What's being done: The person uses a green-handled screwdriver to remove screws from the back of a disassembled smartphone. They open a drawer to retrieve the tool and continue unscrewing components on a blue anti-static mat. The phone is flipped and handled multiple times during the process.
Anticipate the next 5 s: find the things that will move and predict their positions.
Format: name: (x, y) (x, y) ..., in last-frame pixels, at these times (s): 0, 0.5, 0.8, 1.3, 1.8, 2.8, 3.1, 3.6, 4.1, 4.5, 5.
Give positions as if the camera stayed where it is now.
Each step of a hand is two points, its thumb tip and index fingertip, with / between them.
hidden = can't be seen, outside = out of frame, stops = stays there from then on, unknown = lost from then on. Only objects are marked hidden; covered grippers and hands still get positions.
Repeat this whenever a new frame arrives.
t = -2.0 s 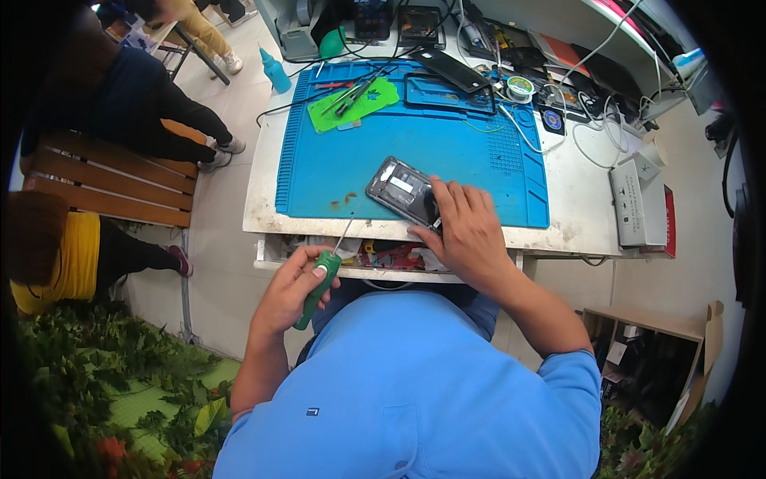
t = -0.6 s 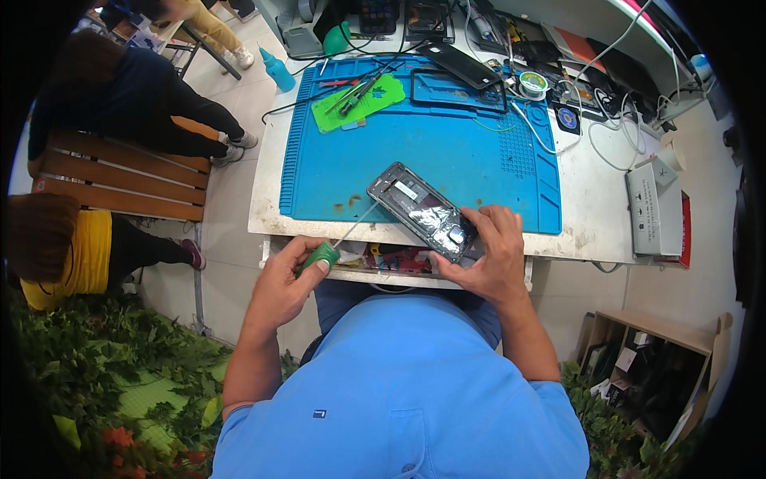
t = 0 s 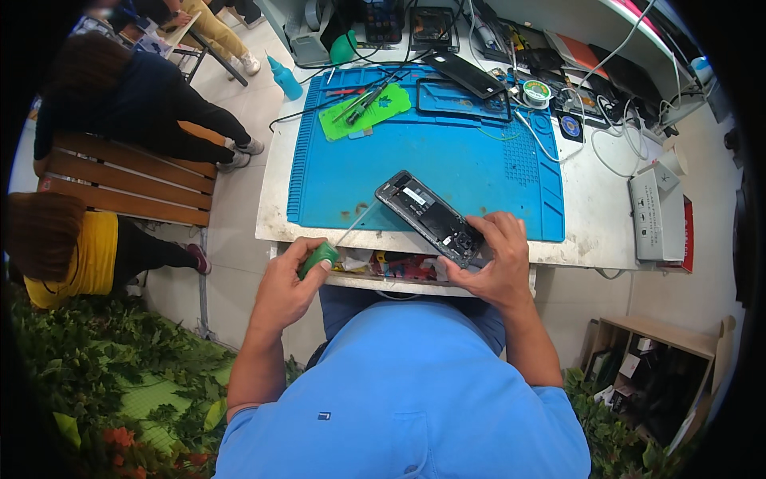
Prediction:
disassembled black smartphone: (431, 219) (429, 220) (429, 220) (428, 221) (445, 206) stops
green-handled tool with long metal shaft: (323, 255) (323, 252) (329, 257) (338, 263) (325, 176) (346, 159) stops
small dark precision screwdriver: (364, 105) (364, 105) (364, 105) (364, 105) (364, 105) (351, 96) (331, 167) (369, 178) (370, 179) (383, 199) (382, 194)
left hand: (325, 264)/(323, 248) (324, 264)/(322, 246) (329, 270)/(328, 249) (336, 274)/(335, 254) (334, 193)/(327, 157) (357, 99)/(353, 83) (328, 168)/(325, 153) (386, 193)/(357, 131) (387, 197)/(367, 141) (391, 210)/(398, 182) (389, 200)/(409, 177)
right hand: (443, 263)/(471, 221) (441, 265)/(471, 222) (441, 264)/(470, 223) (440, 265)/(470, 224) (475, 242)/(486, 191) stops

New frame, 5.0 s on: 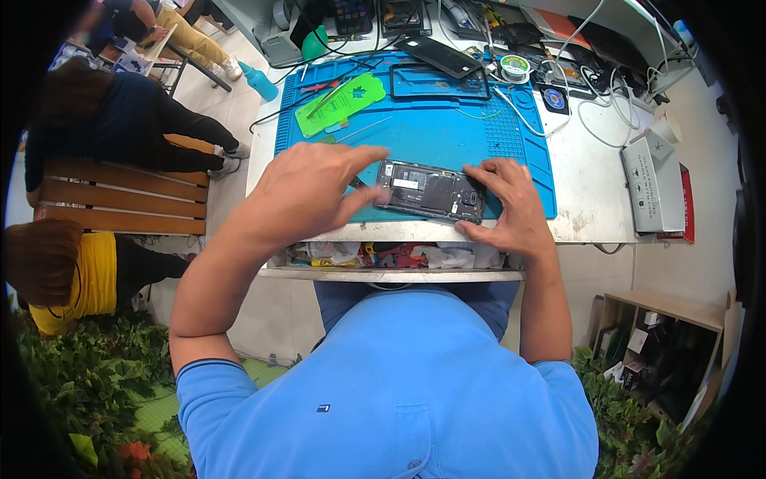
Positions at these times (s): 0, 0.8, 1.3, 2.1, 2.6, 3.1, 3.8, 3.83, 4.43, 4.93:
small dark precision screwdriver: (358, 184) (348, 154) (359, 171) (364, 154) (364, 157) (369, 149) (358, 156) (359, 158) (364, 174) (363, 181)
left hand: (368, 190)/(387, 165) (366, 167)/(340, 110) (373, 178)/(375, 133) (378, 174)/(377, 115) (379, 174)/(376, 120) (384, 170)/(383, 112) (376, 163)/(366, 116) (378, 164)/(371, 118) (379, 186)/(375, 134) (379, 189)/(374, 143)

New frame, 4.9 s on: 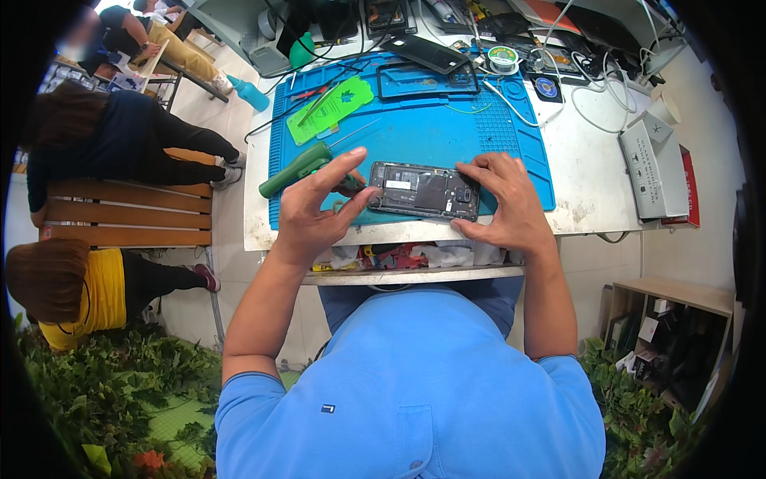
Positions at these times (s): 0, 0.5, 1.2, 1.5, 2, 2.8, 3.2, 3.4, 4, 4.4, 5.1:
disassembled black smartphone: (424, 192) (422, 189) (422, 191) (423, 190) (425, 187) (423, 192) (421, 203) (406, 214) (400, 224) (394, 232) (389, 235)
green-handled tool with long metal shaft: (314, 157) (314, 157) (314, 157) (314, 157) (314, 157) (289, 181) (296, 252) (292, 259) (288, 259) (292, 257) (291, 253)
small dark precision screwdriver: (353, 184) (355, 157) (357, 141) (362, 145) (338, 74) (337, 83) stops
left hand: (371, 191)/(361, 146) (373, 174)/(364, 112) (375, 153)/(362, 101) (372, 160)/(379, 109) (342, 88)/(343, 33) (315, 191)/(311, 163) (314, 256)/(316, 247) (316, 262)/(315, 247) (317, 259)/(310, 244) stops
right hand: (460, 224)/(462, 167) (458, 222)/(459, 166) (458, 223)/(461, 168) (459, 223)/(460, 168) (460, 219)/(463, 164) (459, 226)/(464, 174) (449, 243)/(461, 193) (425, 259)/(447, 210) (405, 283)/(434, 203) (399, 298)/(419, 207) (390, 302)/(413, 207)

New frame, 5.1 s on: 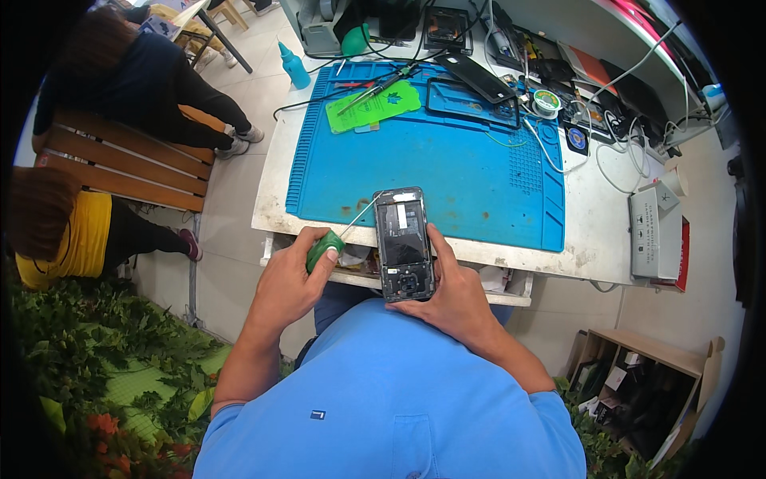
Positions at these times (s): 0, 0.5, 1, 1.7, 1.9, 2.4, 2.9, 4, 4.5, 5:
green-handled tool with long metal shaft: (328, 244) (328, 240) (329, 237) (326, 234) (331, 233) (333, 228) (337, 226) (353, 217) (351, 214) (345, 212)
left hand: (333, 250)/(326, 236) (333, 248)/(326, 231) (335, 246)/(329, 229) (329, 244)/(325, 226) (333, 243)/(328, 225) (335, 241)/(331, 220) (337, 238)/(331, 217) (350, 232)/(347, 210) stops

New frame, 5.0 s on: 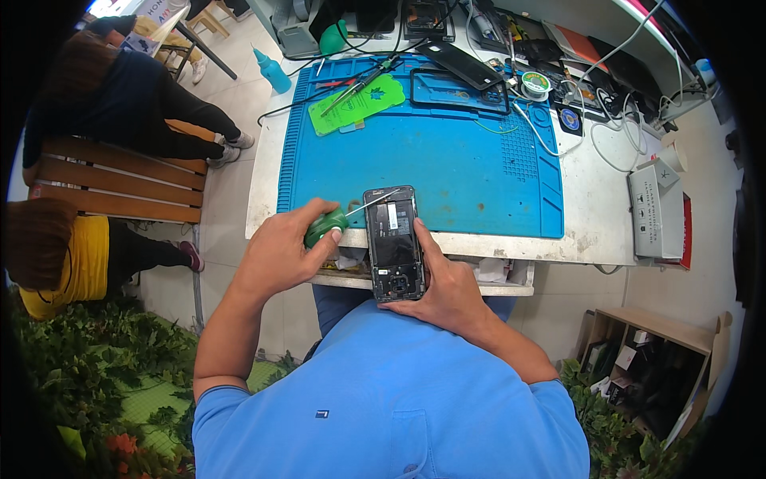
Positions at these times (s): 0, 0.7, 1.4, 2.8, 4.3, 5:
disassembled black smartphone: (393, 244) (394, 244) (394, 244) (394, 243) (397, 221) (397, 221)
green-handled tool with long metal shaft: (330, 222) (331, 223) (333, 223) (333, 213) (307, 262) (305, 231)
left hand: (339, 234)/(334, 210) (337, 234)/(334, 211) (340, 234)/(334, 213) (337, 224)/(333, 200) (304, 278)/(321, 246) (311, 239)/(302, 215)

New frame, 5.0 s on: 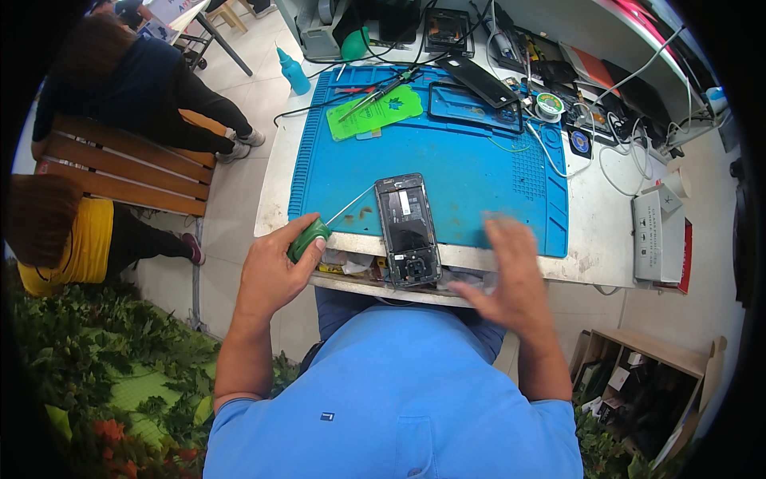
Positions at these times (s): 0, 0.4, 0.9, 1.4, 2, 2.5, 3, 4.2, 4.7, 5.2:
green-handled tool with long metal shaft: (315, 234) (320, 231) (318, 229) (318, 227) (320, 223) (324, 223) (326, 222) (325, 217) (321, 214) (329, 204)
left hand: (320, 241)/(313, 217) (329, 238)/(320, 215) (326, 236)/(319, 213) (326, 236)/(321, 212) (327, 232)/(323, 208) (329, 232)/(326, 208) (332, 231)/(327, 206) (330, 227)/(327, 202) (328, 224)/(325, 200) (335, 216)/(335, 189)
right hand: (459, 279)/(489, 213) (418, 291)/(435, 227) unknown

